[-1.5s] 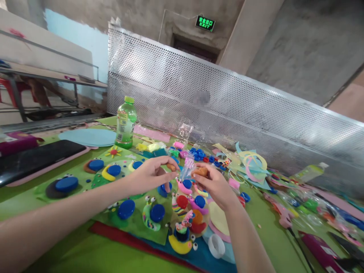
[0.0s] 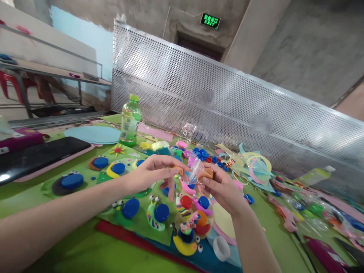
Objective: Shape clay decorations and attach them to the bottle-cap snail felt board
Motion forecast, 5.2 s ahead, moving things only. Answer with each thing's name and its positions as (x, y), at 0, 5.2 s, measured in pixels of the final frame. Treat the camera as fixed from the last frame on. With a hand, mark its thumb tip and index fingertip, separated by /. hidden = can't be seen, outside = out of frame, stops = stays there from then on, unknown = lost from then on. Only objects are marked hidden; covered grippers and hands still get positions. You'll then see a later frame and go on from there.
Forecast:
clear plastic bag of brown clay: (200, 172) (188, 175)
right hand: (203, 178)/(199, 167) (192, 182)/(194, 180)

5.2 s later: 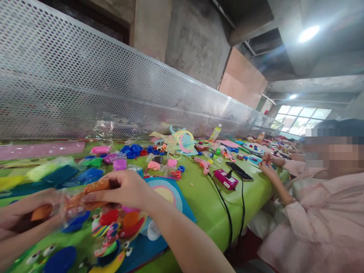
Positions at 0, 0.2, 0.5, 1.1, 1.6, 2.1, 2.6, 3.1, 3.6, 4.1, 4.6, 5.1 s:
orange-brown clay piece: hidden (28, 211) (39, 218) (52, 227) (34, 199) (21, 189) (12, 211) (14, 213) (34, 223) (44, 218) (24, 227) (6, 208)
clear plastic bag of brown clay: (80, 199) (81, 192) (88, 191) (96, 198) (113, 170) (129, 156) (117, 166) (107, 174) (98, 182) (96, 186) (90, 191) (160, 155)
right hand: (84, 205)/(98, 197) (85, 195)/(95, 191) (86, 194)/(96, 191) (68, 219)/(105, 193) (105, 174)/(121, 168) (126, 157)/(135, 158) (113, 164)/(124, 165) (101, 176)/(113, 172) (92, 181)/(105, 179) (91, 186)/(102, 184) (89, 187)/(100, 184) (155, 152)/(163, 156)

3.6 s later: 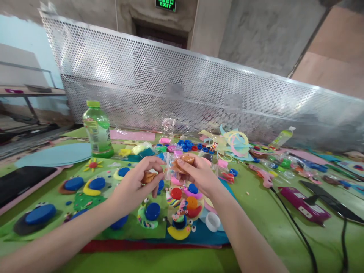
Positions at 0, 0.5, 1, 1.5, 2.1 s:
orange-brown clay piece: (149, 177) (151, 176) (145, 178) (139, 164) (145, 167)
clear plastic bag of brown clay: (178, 162) (175, 165) (173, 167) (219, 151) (222, 160)
left hand: (162, 174)/(160, 169) (164, 176)/(165, 175) (157, 172)/(156, 178) (145, 147)/(140, 167) (151, 152)/(148, 163)
right hand: (177, 161)/(179, 162) (174, 164)/(178, 165) (174, 164)/(177, 164) (216, 148)/(221, 153) (221, 163)/(220, 160)

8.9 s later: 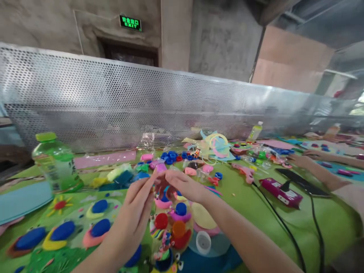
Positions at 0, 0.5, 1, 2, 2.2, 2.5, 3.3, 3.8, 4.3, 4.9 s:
orange-brown clay piece: hidden hidden (163, 187) (161, 184) (158, 189) (160, 183) (159, 190) (165, 201) (163, 202) (161, 202)
left hand: (151, 192)/(157, 171) (156, 199)/(163, 177) (164, 199)/(164, 180) (161, 189)/(166, 182) (163, 195)/(167, 200) (159, 190)/(164, 193) (157, 191)/(161, 195) (164, 198)/(169, 204) (161, 200)/(157, 215) (168, 210)/(171, 214)
right hand: (164, 175)/(152, 185) (163, 202)/(157, 195) (159, 194)/(159, 193) (160, 187)/(156, 170) (153, 195)/(147, 189) (163, 175)/(158, 168) (154, 194)/(144, 184) (154, 208)/(148, 174) (154, 204)/(137, 190) (157, 206)/(141, 182)

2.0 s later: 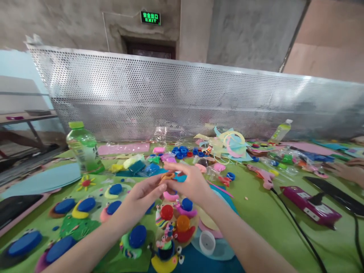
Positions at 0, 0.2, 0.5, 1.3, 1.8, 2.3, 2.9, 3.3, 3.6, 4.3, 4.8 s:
orange-brown clay piece: (168, 177) (164, 181) (167, 176) (164, 182) (170, 194) (168, 194) (166, 194) (165, 190) (163, 186) (159, 183) (157, 185)
left hand: (167, 181)/(173, 176) (168, 187)/(172, 193) (165, 182)/(170, 186) (163, 183)/(167, 188) (168, 191)/(174, 198) (166, 192)/(162, 206) (171, 203)/(175, 207) (164, 189)/(155, 208) (154, 175)/(168, 188) (151, 171)/(173, 185) (158, 178)/(174, 183)
right hand: (167, 180)/(164, 162) (159, 186)/(153, 180) (170, 169)/(166, 161) (159, 185)/(151, 175) (160, 198)/(156, 166) (158, 195)/(144, 180) (163, 197)/(148, 172) (157, 196)/(147, 183) (160, 190)/(174, 144) (154, 215)/(154, 163) (165, 184)/(151, 181)

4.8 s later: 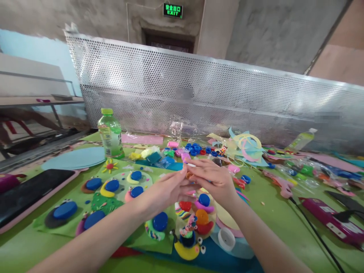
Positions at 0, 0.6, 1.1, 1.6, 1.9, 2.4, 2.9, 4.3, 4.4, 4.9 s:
orange-brown clay piece: (188, 175) (196, 181) (185, 188) (187, 163) (192, 175) (192, 169) (184, 173) (180, 174) (183, 174) (185, 176)
left hand: (191, 168)/(201, 176) (197, 183)/(196, 180) (197, 180)/(189, 189) (187, 163)/(193, 166) (197, 185)/(200, 183) (190, 168)/(200, 173) (196, 180)/(193, 184) (184, 160)/(185, 177) (188, 166)/(188, 174) (189, 168)/(189, 166)
right hand: (193, 175)/(187, 170) (191, 188)/(186, 155) (186, 188)/(182, 174) (200, 166)/(202, 144) (191, 177)/(186, 167) (197, 169)/(199, 144) (181, 190)/(179, 161) (198, 171)/(194, 155) stops

